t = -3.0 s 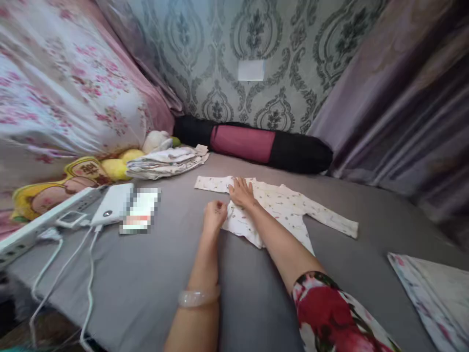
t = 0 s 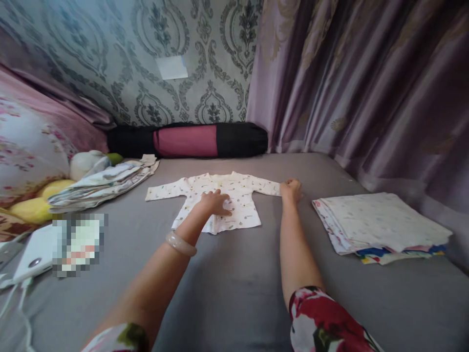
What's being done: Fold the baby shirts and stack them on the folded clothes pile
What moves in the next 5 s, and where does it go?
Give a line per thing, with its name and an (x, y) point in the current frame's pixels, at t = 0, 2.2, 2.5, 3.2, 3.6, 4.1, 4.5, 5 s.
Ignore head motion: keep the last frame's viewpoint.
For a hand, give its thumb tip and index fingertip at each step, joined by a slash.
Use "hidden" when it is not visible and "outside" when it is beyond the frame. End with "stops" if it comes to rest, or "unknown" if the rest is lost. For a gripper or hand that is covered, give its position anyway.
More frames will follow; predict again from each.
left hand: (231, 214)/(229, 201) (204, 204)/(204, 199) (204, 204)/(204, 199) (202, 203)/(204, 197) (202, 203)/(205, 196) (205, 203)/(208, 195) stops
right hand: (286, 183)/(286, 179) (241, 173)/(240, 170) (220, 173)/(223, 173) (207, 185)/(211, 179) (204, 187)/(207, 179) (214, 186)/(214, 179) (219, 182)/(224, 174) (225, 184)/(233, 176)

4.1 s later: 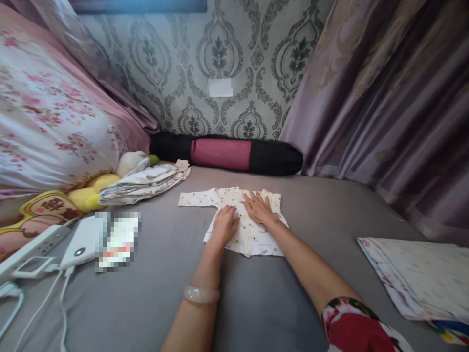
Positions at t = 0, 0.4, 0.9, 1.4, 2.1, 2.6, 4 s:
left hand: (236, 218)/(240, 211) (237, 220)/(239, 213) (237, 220)/(239, 214) (238, 219)/(239, 214) (237, 219)/(239, 214) (234, 216)/(237, 213) (186, 212)/(183, 208)
right hand: (245, 202)/(244, 194) (251, 199)/(255, 190) (256, 201)/(263, 194) (268, 202)/(276, 196) (254, 197)/(261, 191) (236, 199)/(238, 191) (181, 204)/(182, 199)

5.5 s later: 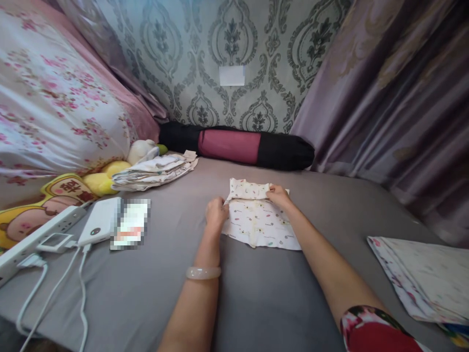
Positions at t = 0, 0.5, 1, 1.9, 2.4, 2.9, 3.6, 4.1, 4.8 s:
left hand: (225, 205)/(226, 205) (227, 204)/(226, 206) (225, 207)/(222, 210) (225, 212)/(222, 212) (226, 210)/(222, 213) (226, 211)/(221, 214) (227, 214)/(219, 214) (223, 220)/(217, 217) (224, 232)/(226, 224)
right hand: (268, 195)/(265, 193) (243, 190)/(240, 184) (229, 192)/(228, 184) (250, 195)/(251, 188) (266, 196)/(266, 188) (271, 196)/(270, 188) (278, 230)/(274, 217) (290, 234)/(288, 220) (297, 246)/(291, 234)

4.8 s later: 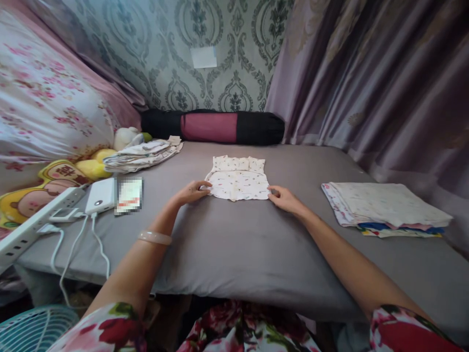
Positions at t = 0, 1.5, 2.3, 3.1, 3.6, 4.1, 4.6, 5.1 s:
white patterned baby shirt: (237, 179) (240, 163) stops
left hand: (210, 192)/(212, 189) (216, 158)/(219, 156) (214, 157)/(211, 157) (235, 165)/(235, 160) (234, 162)/(233, 158) (235, 166)/(231, 160) (229, 162)/(225, 158) (229, 163)/(225, 160)
right hand: (269, 196)/(266, 191) (264, 161)/(261, 160) (266, 161)/(266, 162) (238, 165)/(237, 159) (239, 165)/(237, 159) (238, 166)/(238, 160) (243, 162)/(245, 157) (244, 163)/(245, 159)

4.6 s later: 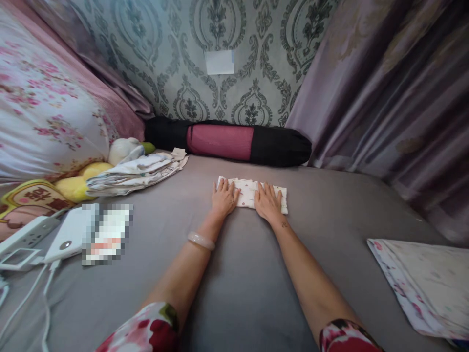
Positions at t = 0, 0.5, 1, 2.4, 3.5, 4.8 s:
white patterned baby shirt: (251, 195) (251, 195) (251, 195) (250, 194) (257, 215) (250, 226)
left hand: (239, 190)/(234, 183) (239, 192)/(234, 184) (236, 190)/(231, 182) (227, 185)/(230, 181) (218, 216)/(223, 214) (247, 257)/(248, 220)
right hand: (257, 192)/(259, 184) (257, 193)/(259, 185) (270, 193)/(274, 186) (278, 194)/(275, 191) (300, 231)/(289, 229) (253, 236)/(251, 218)

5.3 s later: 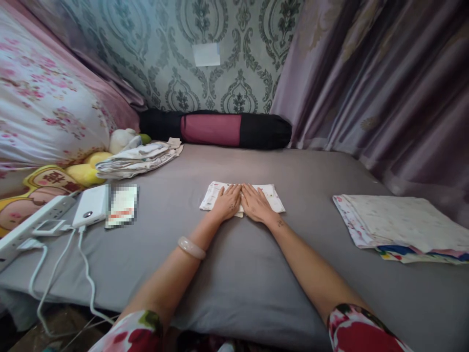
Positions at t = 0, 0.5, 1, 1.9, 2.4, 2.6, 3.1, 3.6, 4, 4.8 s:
left hand: (241, 197)/(244, 186) (240, 197)/(239, 187) (236, 193)/(233, 185) (225, 191)/(222, 185) (216, 186)/(216, 181) (211, 186)/(213, 180) (203, 188)/(208, 180) (203, 187)/(206, 180) stops
right hand: (242, 198)/(239, 187) (246, 196)/(245, 186) (252, 193)/(253, 183) (262, 191)/(267, 184) unknown

